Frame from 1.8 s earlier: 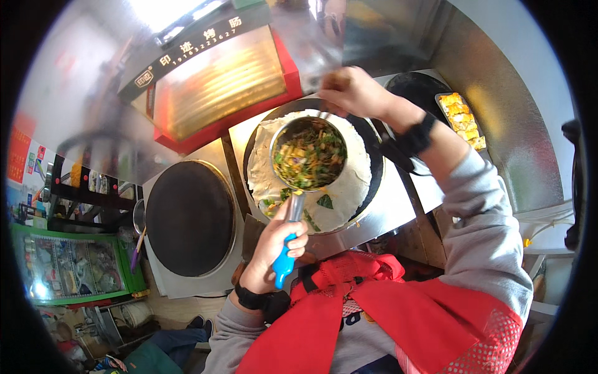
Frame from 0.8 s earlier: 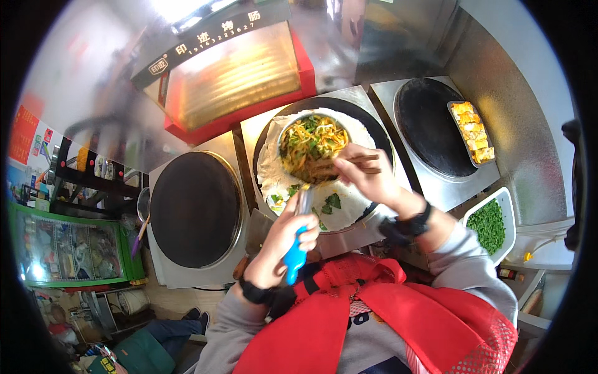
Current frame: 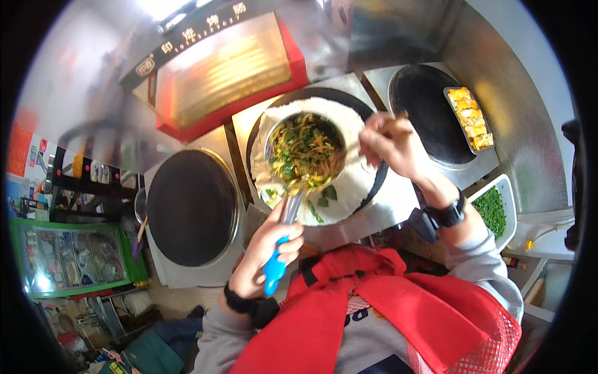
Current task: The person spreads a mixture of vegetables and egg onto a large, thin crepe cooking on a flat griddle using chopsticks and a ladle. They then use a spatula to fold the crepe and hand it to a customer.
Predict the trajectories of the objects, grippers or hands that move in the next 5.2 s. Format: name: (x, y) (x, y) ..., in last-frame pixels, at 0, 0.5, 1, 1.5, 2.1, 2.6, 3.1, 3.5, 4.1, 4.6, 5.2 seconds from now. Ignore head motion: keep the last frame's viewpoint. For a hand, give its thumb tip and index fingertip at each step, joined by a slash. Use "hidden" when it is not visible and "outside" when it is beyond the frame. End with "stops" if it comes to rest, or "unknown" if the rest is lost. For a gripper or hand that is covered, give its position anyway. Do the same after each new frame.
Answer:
steel ladle pot with blue handle: (304, 157) (293, 155) (283, 120) (295, 135) (279, 114) (279, 126) (272, 128) (276, 119) (195, 175) (170, 300) (155, 292)
pair of wooden chopsticks: (363, 140) (376, 146) (346, 133) (341, 156) (333, 190) (375, 111) (354, 151) (351, 128) (354, 175) (362, 152) (341, 143)
shredded vegetable and egg mixture: (305, 151) (293, 148) (288, 115) (304, 130) (328, 155) (328, 155) (328, 155) (328, 155) (316, 147) (291, 160) (269, 174)
left hand: (302, 220)/(304, 188) (289, 224)/(287, 189) (316, 196)/(284, 168) (291, 212)/(274, 175) (266, 197)/(251, 168) (300, 210)/(271, 179) (289, 212)/(265, 175) (296, 203)/(268, 169) (218, 236)/(208, 212) (193, 319)/(198, 318) (162, 304)/(167, 303)
right hand: (344, 143)/(346, 151) (375, 132)/(372, 141) (363, 124)/(357, 127) (287, 143)/(285, 135) (344, 210)/(341, 205) (379, 108)/(376, 115) (349, 137)/(350, 142) (381, 130)/(380, 134) (370, 158)/(368, 165) (369, 134)/(366, 142) (358, 136)/(354, 139)

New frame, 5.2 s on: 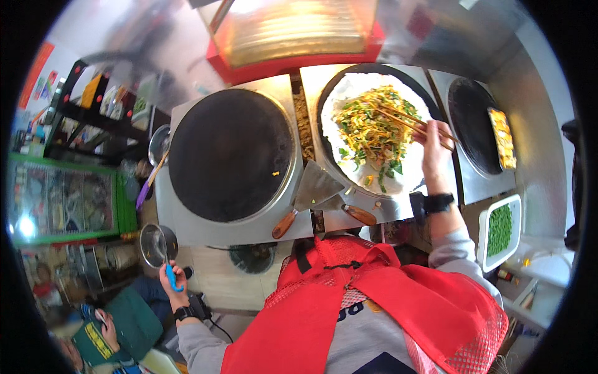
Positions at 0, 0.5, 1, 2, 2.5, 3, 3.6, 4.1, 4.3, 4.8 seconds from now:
steel ladle pot with blue handle: (159, 249) (157, 223) (159, 211) stops
pair of wooden chopsticks: (416, 124) (407, 145) (420, 143) (442, 141) (422, 130) (403, 128) (409, 120) (428, 119) (435, 122) (441, 121)
shredded vegetable and egg mixture: (376, 129) (375, 124) (388, 121) (420, 114) (424, 111) (410, 111) (394, 119) (391, 120) (392, 121) (404, 121)
left hand: (163, 263)/(169, 263) (161, 244)/(167, 245) (163, 237)/(157, 234) (322, 166)/(312, 161) (317, 160)/(311, 159) (313, 139)/(308, 137) (275, 246)/(271, 238) (267, 288)/(265, 287) (268, 275)/(265, 273) (267, 264)/(263, 259)
right hand: (434, 123)/(427, 124) (426, 145)/(420, 146) (441, 144)/(435, 145) (459, 135)/(453, 138) (434, 127)/(429, 131) (422, 127)/(417, 130) (422, 112)/(418, 115) (448, 120)/(443, 121) (454, 127)/(450, 128) (458, 125)/(453, 127)

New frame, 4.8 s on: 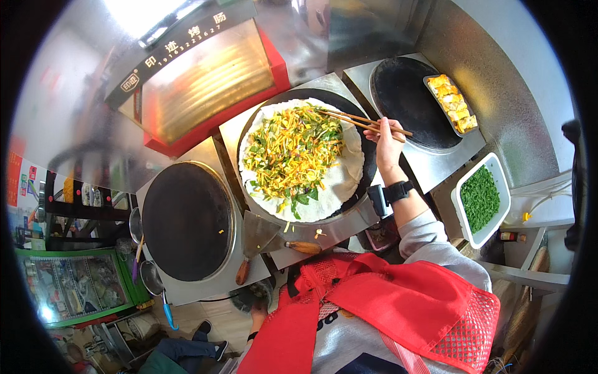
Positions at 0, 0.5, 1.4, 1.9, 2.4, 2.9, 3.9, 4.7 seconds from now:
pair of wooden chopsticks: (363, 122) (358, 124) (376, 147) (373, 168) (346, 174) (355, 175) (378, 178) (380, 137)
right hand: (383, 118)/(378, 121) (375, 119)/(371, 122) (398, 145)/(392, 146) (393, 159)/(388, 164) (368, 164)/(364, 169) (377, 162)/(374, 167) (401, 165)/(397, 171) (400, 135)/(395, 136)

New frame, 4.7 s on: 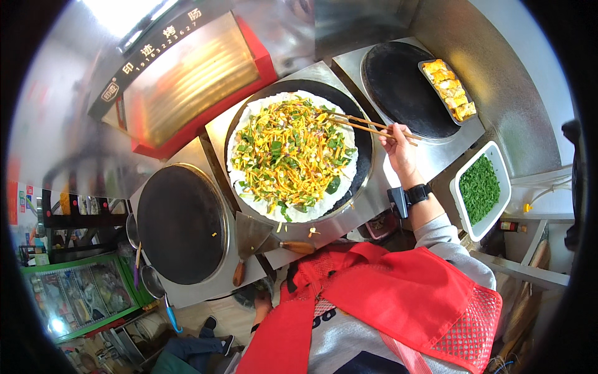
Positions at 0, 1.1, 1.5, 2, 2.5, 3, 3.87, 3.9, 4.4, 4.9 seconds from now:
pair of wooden chopsticks: (374, 127) (302, 155) (319, 124) (353, 135) (358, 172) (335, 177) (364, 129) (366, 132) (372, 158) (336, 167)
left hand: (268, 292)/(266, 290) (272, 298)/(269, 295) (272, 296)/(269, 295) (271, 296)/(268, 294) (271, 293)/(268, 291) (270, 292)/(269, 292) (278, 287)/(276, 283) (279, 288)/(277, 285) (278, 288)/(275, 285) (275, 294)/(271, 291)
right hand: (395, 125)/(389, 126) (319, 137)/(315, 143) (336, 113)/(331, 116) (379, 127)/(372, 130) (387, 159)/(380, 163) (359, 158)/(354, 163) (386, 121)/(380, 123) (388, 125)/(382, 127) (396, 146)/(389, 150) (358, 148)/(353, 154)

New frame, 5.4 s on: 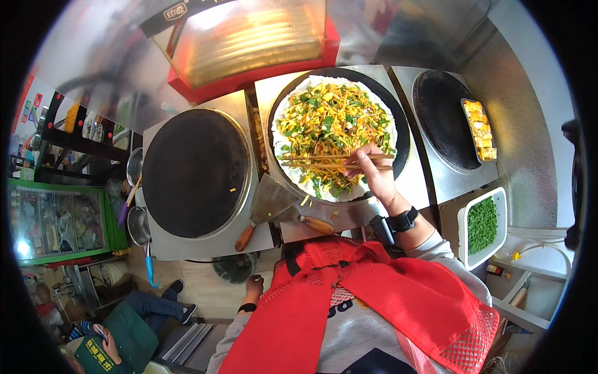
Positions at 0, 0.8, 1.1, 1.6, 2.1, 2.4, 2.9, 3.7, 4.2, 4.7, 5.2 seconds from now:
pair of wooden chopsticks: (336, 162) (347, 114) (382, 114) (393, 118) (367, 118) (376, 129) (374, 123) (407, 174) (408, 132) (179, 198) (145, 232)
left hand: (262, 276)/(259, 272) (262, 271)/(259, 269) (263, 276)/(260, 273) (267, 264)/(263, 261) (268, 272)/(264, 270) (266, 275)/(262, 272) (261, 273)/(258, 269) (261, 272)/(258, 270) (268, 279)/(264, 277) (246, 295)/(245, 293) (250, 319)/(250, 317)
right hand: (368, 149)/(361, 153) (373, 107)/(365, 111) (408, 113)/(401, 113) (413, 120)/(407, 120) (384, 112)/(377, 115) (397, 120)/(390, 122) (396, 124)/(389, 125) (432, 169)/(425, 171) (435, 129)/(427, 129) (190, 183)/(190, 185) (146, 247)/(150, 238)

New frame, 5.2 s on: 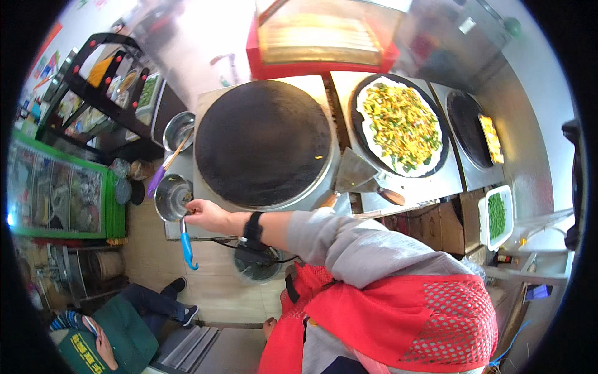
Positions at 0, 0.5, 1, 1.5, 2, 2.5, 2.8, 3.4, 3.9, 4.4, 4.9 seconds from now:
metal spatula with wooden handle: (348, 178) (348, 178) (351, 196) (366, 187) (376, 180) (405, 125) (376, 122) (346, 147) (366, 159) (351, 157) (364, 150)
metal spatula with wooden handle: (376, 188) (370, 190) (423, 215) (417, 197) (415, 187) (440, 130) (425, 158) (426, 128) (445, 127) (459, 146) (439, 176)
left hand: (273, 319)/(272, 317) (310, 219)/(305, 200) (315, 221)/(317, 205) (328, 198)/(337, 185) (335, 190)/(347, 176) (383, 133)/(391, 120) (346, 141)/(347, 126) (319, 182)/(314, 167) (337, 194)/(335, 178) (338, 186)/(333, 172) (348, 184)/(342, 170)
right hand: (187, 219)/(189, 210) (380, 201)/(380, 193) (439, 227)/(440, 220) (436, 202)/(438, 199) (438, 192)/(438, 186) (458, 143)/(458, 142) (447, 166)/(444, 160) (441, 117)/(441, 120) (461, 121)/(461, 121) (463, 174)/(471, 172) (445, 187)/(448, 185)

